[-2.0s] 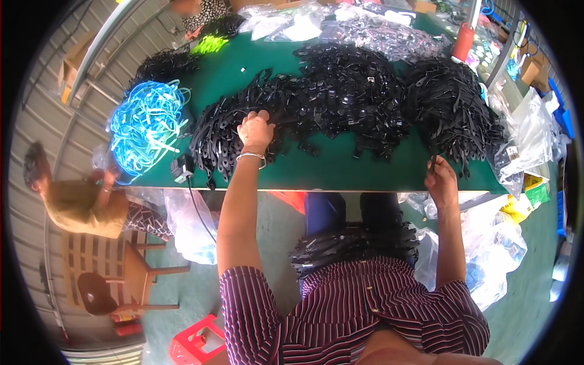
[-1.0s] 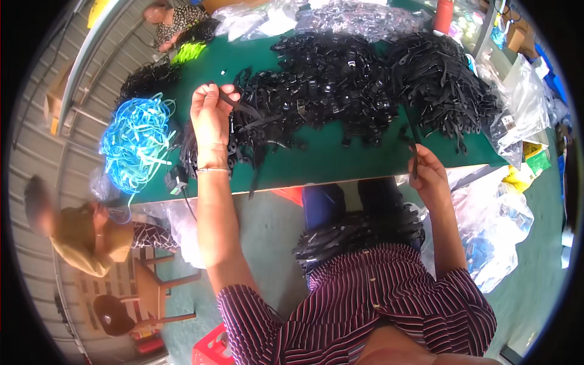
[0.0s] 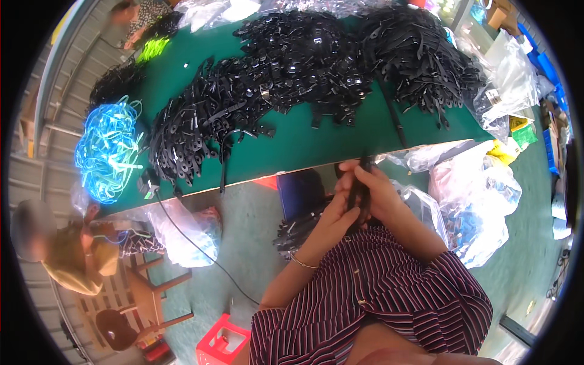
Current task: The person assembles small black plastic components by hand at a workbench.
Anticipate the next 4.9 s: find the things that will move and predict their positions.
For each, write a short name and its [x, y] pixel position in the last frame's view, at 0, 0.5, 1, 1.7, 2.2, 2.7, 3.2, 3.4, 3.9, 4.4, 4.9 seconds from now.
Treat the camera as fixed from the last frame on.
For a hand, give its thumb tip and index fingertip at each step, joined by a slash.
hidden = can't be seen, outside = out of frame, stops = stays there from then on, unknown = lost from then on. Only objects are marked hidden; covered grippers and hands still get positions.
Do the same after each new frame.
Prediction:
black plastic strap: [354, 193] [349, 178] [341, 179] [326, 199] [323, 204] [322, 203] [327, 201] [330, 207] [322, 206] [322, 210] [322, 214]
black plastic strap: [365, 178] [362, 156] [352, 160] [352, 202] [344, 184] [344, 181] [348, 181] [349, 181] [338, 182] [342, 186] [336, 192]
small black buckle: [267, 130] [269, 135] [301, 149] [305, 200] [305, 206] [301, 208] [310, 206] [317, 208] [310, 211] [312, 215] hidden
left hand: [357, 209]/[359, 197] [263, 138]/[263, 125] [295, 154]/[300, 146] [292, 197]/[314, 202] [292, 202]/[314, 208] [289, 206]/[312, 207] [318, 206]/[317, 202] [315, 209]/[316, 203] [301, 210]/[307, 207] [307, 215]/[310, 216] [318, 219]/[315, 215]
right hand: [360, 164]/[341, 170] [353, 169]/[339, 174] [339, 175]/[324, 173] [327, 207]/[319, 190] [326, 212]/[325, 197] [325, 212]/[322, 197] [330, 201]/[332, 200] [338, 200]/[335, 208] [322, 210]/[316, 205] [321, 217]/[315, 210] [324, 206]/[328, 208]

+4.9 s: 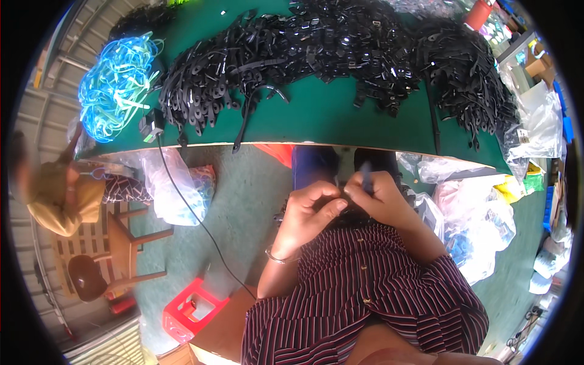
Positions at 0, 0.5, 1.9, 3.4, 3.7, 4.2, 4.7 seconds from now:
black plastic strap: [347, 198] [347, 215] [380, 180] [351, 202] [354, 202] hidden hidden
black plastic strap: [367, 178] [375, 184] [337, 181] [339, 197] [344, 197] stops
small black buckle: hidden hidden [348, 182] [336, 198] stops
left hand: [341, 202]/[338, 197] [349, 221]/[347, 220] [315, 186]/[323, 177] [323, 194]/[334, 206] [324, 196]/[340, 203] [336, 195]/[337, 197] [331, 200]/[338, 192]
right hand: [351, 190]/[353, 193] [352, 214]/[361, 224] [351, 191]/[347, 176] [348, 193]/[344, 197] [349, 192]/[346, 196] [352, 195]/[353, 192] [342, 207]/[342, 191]

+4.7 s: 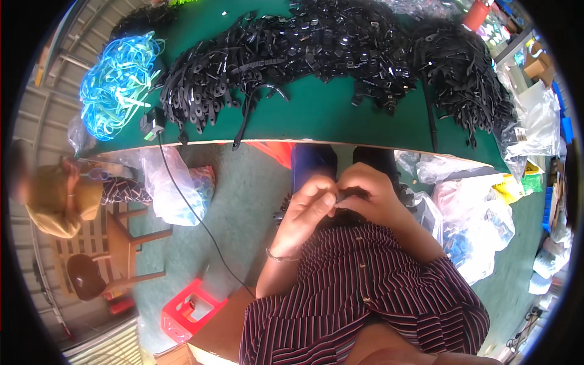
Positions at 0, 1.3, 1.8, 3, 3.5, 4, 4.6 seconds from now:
black plastic strap: hidden [360, 198] [356, 199] hidden [360, 197] [360, 193] [371, 220]
black plastic strap: [347, 193] [344, 200] [341, 202] hidden [345, 200] [335, 202] [323, 225]
left hand: [330, 195]/[337, 188] [332, 205]/[331, 205] [330, 203]/[329, 204] [347, 216]/[344, 220] [337, 194]/[345, 198] [328, 200]/[338, 207] [302, 236]/[304, 224]
right hand: [341, 203]/[341, 186] [345, 209]/[342, 191] [343, 209]/[340, 191] [354, 211]/[363, 222] [345, 204]/[344, 188] [350, 206]/[347, 188] [392, 215]/[392, 204]

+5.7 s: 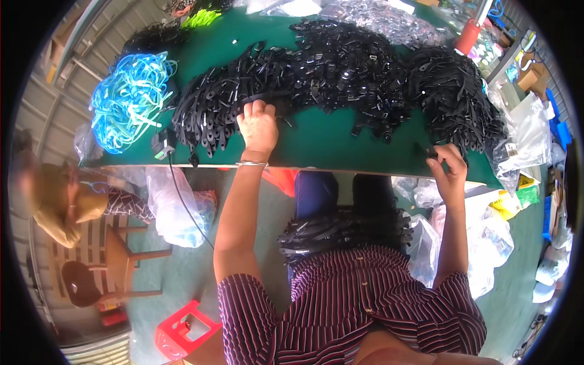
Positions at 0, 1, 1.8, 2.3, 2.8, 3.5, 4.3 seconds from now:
black plastic strap: [266, 97] [411, 168] [369, 190] [361, 204] [362, 205] [360, 206] [359, 212]
black plastic strap: [429, 151] [435, 175] [399, 184] [392, 187] [394, 194] [395, 195] [389, 205]
small black buckle: [356, 131] [355, 132] [362, 185] [351, 199] [356, 204] [353, 208] [352, 214]
left hand: [272, 119]/[271, 112] [361, 134]/[353, 128] [351, 180]/[357, 175] [340, 185]/[355, 198] [346, 193]/[357, 200] [347, 203]/[349, 200] [346, 211]/[346, 214]
right hand: [430, 161]/[432, 152] [415, 165]/[401, 168] [376, 188]/[371, 190] [365, 203]/[363, 207] [365, 204]/[363, 206] [372, 201]/[369, 210] [354, 222]/[354, 207]

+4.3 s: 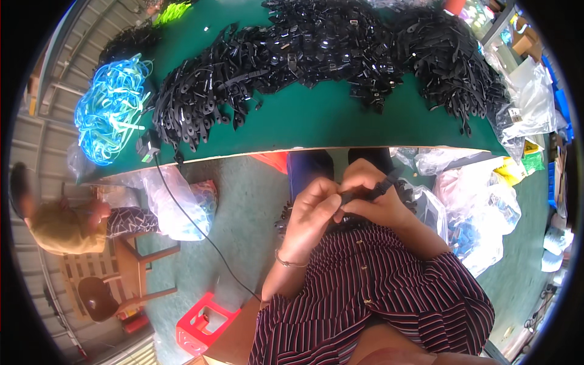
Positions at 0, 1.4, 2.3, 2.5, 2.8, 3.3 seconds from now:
black plastic strap: [352, 194] [345, 213] [345, 203] [345, 204] [344, 201] [348, 198]
black plastic strap: [385, 184] [374, 181] [370, 212] [369, 209] [376, 200] [299, 185]
small black buckle: [343, 198] hidden [336, 207] [336, 208] [335, 204] [323, 200]
left hand: [337, 196]/[337, 199] [349, 221]/[344, 218] [334, 207]/[336, 209] [331, 205]/[335, 210] [327, 202]/[337, 204] [287, 185]/[307, 178]
right hand: [347, 206]/[345, 190] [351, 212]/[362, 218] [345, 216]/[346, 195] [345, 214]/[346, 196] [345, 212]/[344, 194] [346, 187]/[342, 171]

